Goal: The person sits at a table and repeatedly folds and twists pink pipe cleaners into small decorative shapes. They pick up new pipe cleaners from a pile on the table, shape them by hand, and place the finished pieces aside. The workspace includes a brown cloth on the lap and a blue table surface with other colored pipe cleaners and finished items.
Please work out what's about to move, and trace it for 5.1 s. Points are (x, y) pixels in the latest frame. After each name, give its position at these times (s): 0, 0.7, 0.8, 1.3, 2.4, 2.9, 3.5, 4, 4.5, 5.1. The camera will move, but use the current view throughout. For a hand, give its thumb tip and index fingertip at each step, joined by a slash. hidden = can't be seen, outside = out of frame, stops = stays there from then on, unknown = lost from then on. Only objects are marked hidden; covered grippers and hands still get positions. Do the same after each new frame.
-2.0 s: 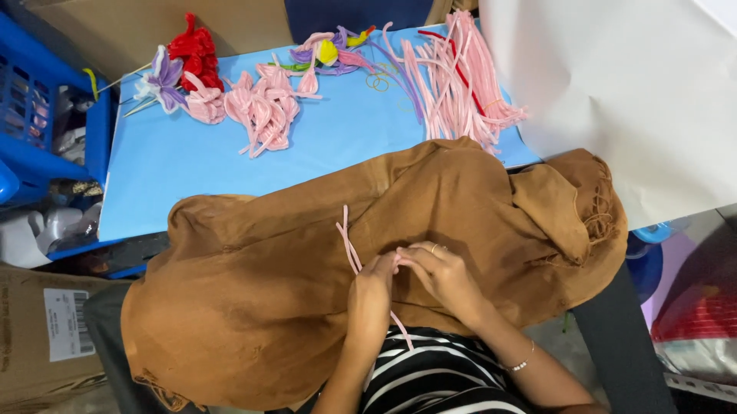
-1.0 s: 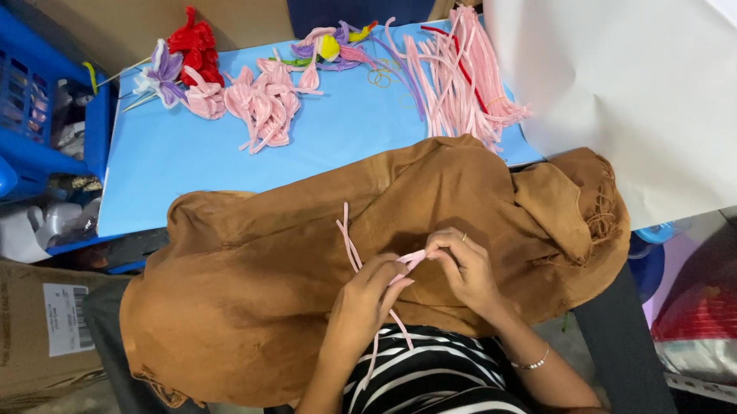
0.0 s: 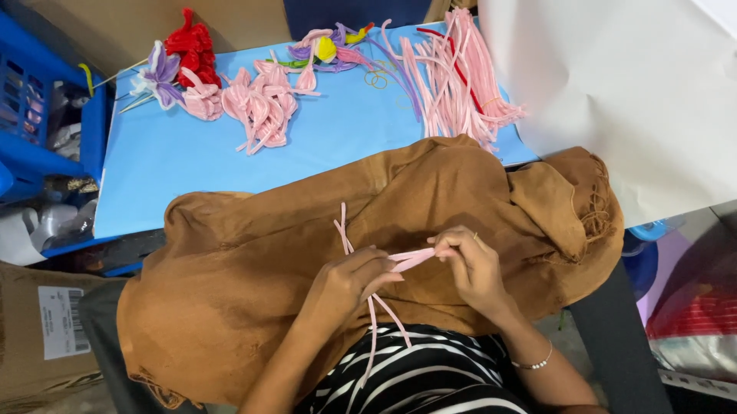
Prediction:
pink pipe cleaner: (411, 258) (397, 239) (394, 238) (405, 242) (355, 238) (326, 263) (388, 257) (401, 244) stops
pink pipe cleaner: (371, 305) (371, 305) (371, 305) (371, 305) (371, 305) (373, 292) (404, 296) (420, 286) stops
pink pipe cleaner: (351, 250) (351, 250) (351, 250) (351, 250) (351, 250) (351, 250) (377, 238) (344, 251) stops
left hand: (400, 278)/(397, 269) (410, 249)/(400, 249) (408, 248)/(399, 248) (407, 258)/(416, 254) (363, 260)/(366, 245) (331, 268)/(336, 259) (390, 257)/(399, 252) (402, 253)/(406, 246) (407, 253)/(415, 248) (405, 249)/(420, 247)
right hand: (442, 246)/(437, 253) (414, 253)/(409, 252) (410, 256)/(404, 256) (402, 246)/(400, 224) (353, 239)/(347, 224) (373, 338)/(377, 336) (415, 366)/(410, 362) (418, 270)/(417, 284) (415, 262)/(413, 280) (416, 263)/(412, 277)

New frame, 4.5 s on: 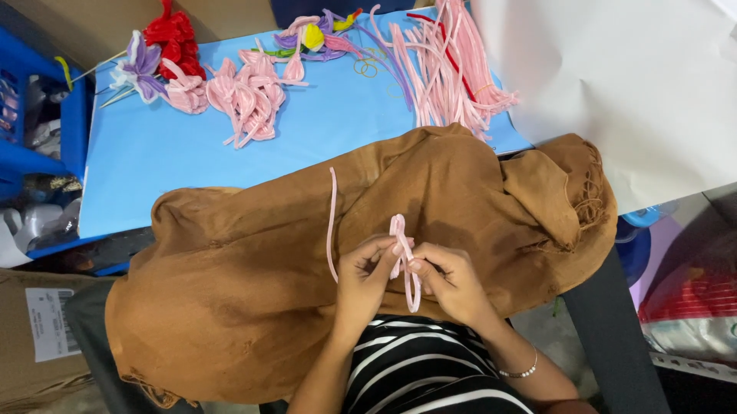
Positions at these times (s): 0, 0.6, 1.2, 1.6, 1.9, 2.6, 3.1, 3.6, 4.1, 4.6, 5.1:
pink pipe cleaner: (396, 235) (398, 235) (397, 231) (339, 218) (341, 221) (339, 223) (330, 227) (352, 223) (364, 221) stops
pink pipe cleaner: (412, 279) (413, 279) (407, 274) (358, 248) (361, 249) (359, 261) (356, 268) (367, 270) (377, 254) (374, 243) (372, 240)
left hand: (401, 247)/(409, 241) (399, 243)/(414, 241) (396, 245)/(413, 238) (327, 222)/(345, 231) (330, 227)/(349, 239) (327, 239)/(348, 248) (321, 249)/(345, 253) (344, 231)/(363, 234) (360, 231)/(376, 231) (369, 238)/(387, 232) (374, 240)/(383, 230)
right hand: (409, 256)/(408, 274) (410, 256)/(407, 271) (401, 254)/(401, 264) (394, 279)/(383, 288) (399, 271)/(395, 271) (395, 288)/(388, 278) (397, 296)/(391, 270) (403, 265)/(387, 267) (388, 271)/(377, 269) (379, 257)/(389, 228) (378, 256)/(386, 227)

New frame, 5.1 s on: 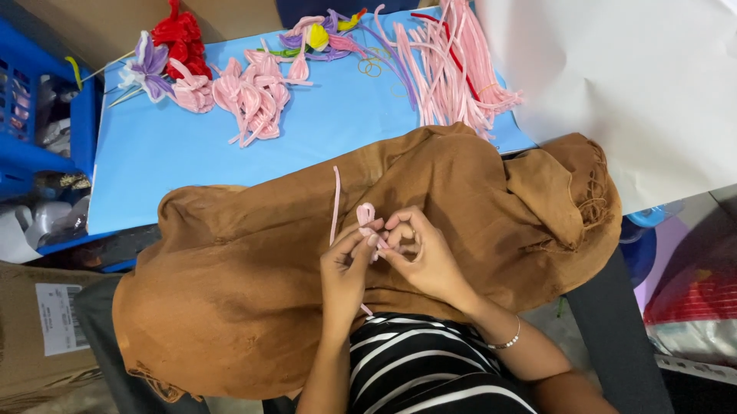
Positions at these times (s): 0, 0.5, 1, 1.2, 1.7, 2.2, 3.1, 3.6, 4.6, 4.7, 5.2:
pink pipe cleaner: (365, 216) (366, 211) (370, 210) (372, 212) (388, 255) (392, 260) (378, 220) (410, 226) (401, 224) (401, 225) (412, 242)
pink pipe cleaner: (374, 238) (373, 236) (366, 229) (372, 225) (391, 263) (393, 276) (404, 235) (400, 236) (411, 230) (410, 230) (420, 260)
left hand: (376, 237)/(385, 228) (374, 234)/(388, 235) (367, 227)/(384, 230) (371, 227)/(382, 229) (389, 273)/(382, 267) (385, 271)/(382, 270) (399, 238)/(394, 222) (413, 242)/(420, 240) (407, 239)/(430, 223) (409, 242)/(429, 221) (422, 257)/(436, 249)
right hand: (380, 254)/(388, 226) (380, 249)/(388, 227) (375, 248)/(373, 239) (394, 230)/(385, 216) (398, 256)/(409, 257) (403, 279)/(411, 281) (406, 249)/(405, 263) (405, 256)/(404, 268) (410, 241)/(410, 253) (410, 244)/(411, 254) (418, 236)/(411, 233)

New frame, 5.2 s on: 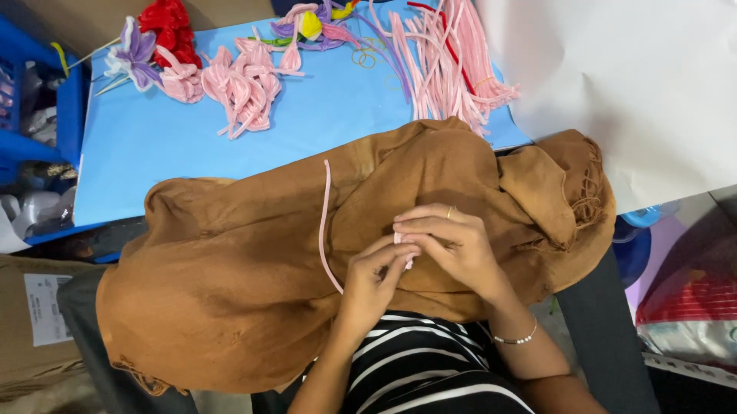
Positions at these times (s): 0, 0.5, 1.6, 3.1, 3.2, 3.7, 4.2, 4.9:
pink pipe cleaner: (398, 239) (394, 236) (397, 236) (367, 246) (362, 248) (268, 229) (305, 196) (371, 219)
pink pipe cleaner: (407, 258) (402, 248) (403, 233) (373, 267) (369, 269) (277, 235) (315, 214) (380, 215)
pink pipe cleaner: (321, 237) (321, 237) (321, 237) (321, 237) (321, 237) (333, 235) (368, 254) (400, 269)
left hand: (409, 255)/(423, 247) (406, 255)/(417, 243) (403, 260)/(411, 246) (380, 260)/(388, 252) (376, 264)/(382, 251) (286, 240)/(287, 226) (312, 199)/(320, 194) (387, 237)/(397, 231)
right hand: (404, 234)/(396, 230) (404, 230)/(387, 221) (395, 242)/(388, 225) (366, 238)/(359, 236) (359, 238)/(353, 241) (332, 224)/(326, 216) (382, 285)/(368, 275) (398, 226)/(390, 229)

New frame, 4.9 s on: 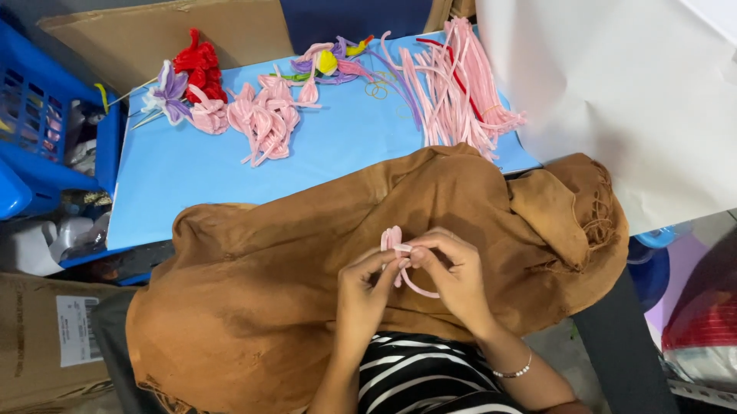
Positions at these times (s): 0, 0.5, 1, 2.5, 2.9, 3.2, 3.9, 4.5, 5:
pink pipe cleaner: (388, 243) (392, 244) (377, 243) (331, 243) (342, 224) (345, 214) (384, 241) (375, 248) (383, 259)
pink pipe cleaner: (396, 238) (399, 239) (385, 239) (338, 244) (350, 222) (353, 212) (392, 240) (384, 247) (389, 259)
pink pipe cleaner: (417, 290) (411, 295) (409, 301) (371, 291) (374, 267) (386, 231) (406, 248) (414, 251) (430, 265)
left hand: (404, 259)/(413, 253) (401, 262)/(412, 255) (394, 265)/(402, 254) (336, 262)/(344, 271) (352, 240)/(359, 243) (367, 235)/(370, 220) (401, 257)/(402, 256) (397, 266)/(403, 261) (397, 274)/(400, 272)
right hand: (414, 248)/(406, 251) (402, 255)/(396, 253) (395, 265)/(389, 269) (404, 320)/(393, 293) (398, 300)/(386, 283) (397, 264)/(395, 257) (395, 250)/(398, 228) (419, 256)/(415, 254) (426, 267)/(424, 271)

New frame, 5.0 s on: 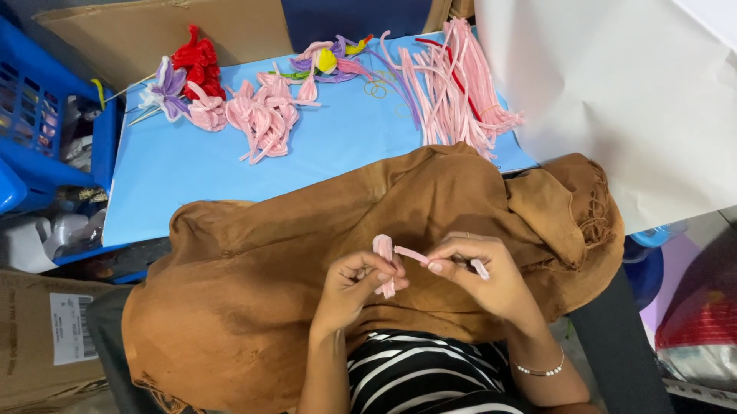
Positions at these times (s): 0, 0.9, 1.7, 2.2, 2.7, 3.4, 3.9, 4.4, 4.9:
pink pipe cleaner: (381, 255) (418, 265) (402, 268) (413, 272) (381, 247) (393, 257) (390, 256) (393, 256) (378, 275)
pink pipe cleaner: (388, 255) (425, 264) (408, 268) (419, 272) (387, 246) (397, 254) (394, 254) (397, 257) (383, 271)
pink pipe cleaner: (428, 261) (413, 254) (437, 231) (430, 242) (392, 208) (415, 228) (410, 231) (401, 221) (401, 235)
left hand: (396, 270)/(399, 268) (410, 288)/(427, 291) (394, 279)/(417, 282) (409, 283)/(433, 282) (379, 265)/(398, 248) (390, 273)/(404, 255) (390, 271)/(401, 259) (395, 272)/(411, 265) (389, 271)/(382, 266)
right hand: (424, 263)/(422, 267) (418, 271)/(406, 244) (487, 164)/(471, 187) (443, 172)/(439, 205) (399, 227)/(380, 212) (394, 246)/(390, 251) (395, 244)/(387, 250) (393, 242)/(403, 254) (390, 259)/(389, 259)

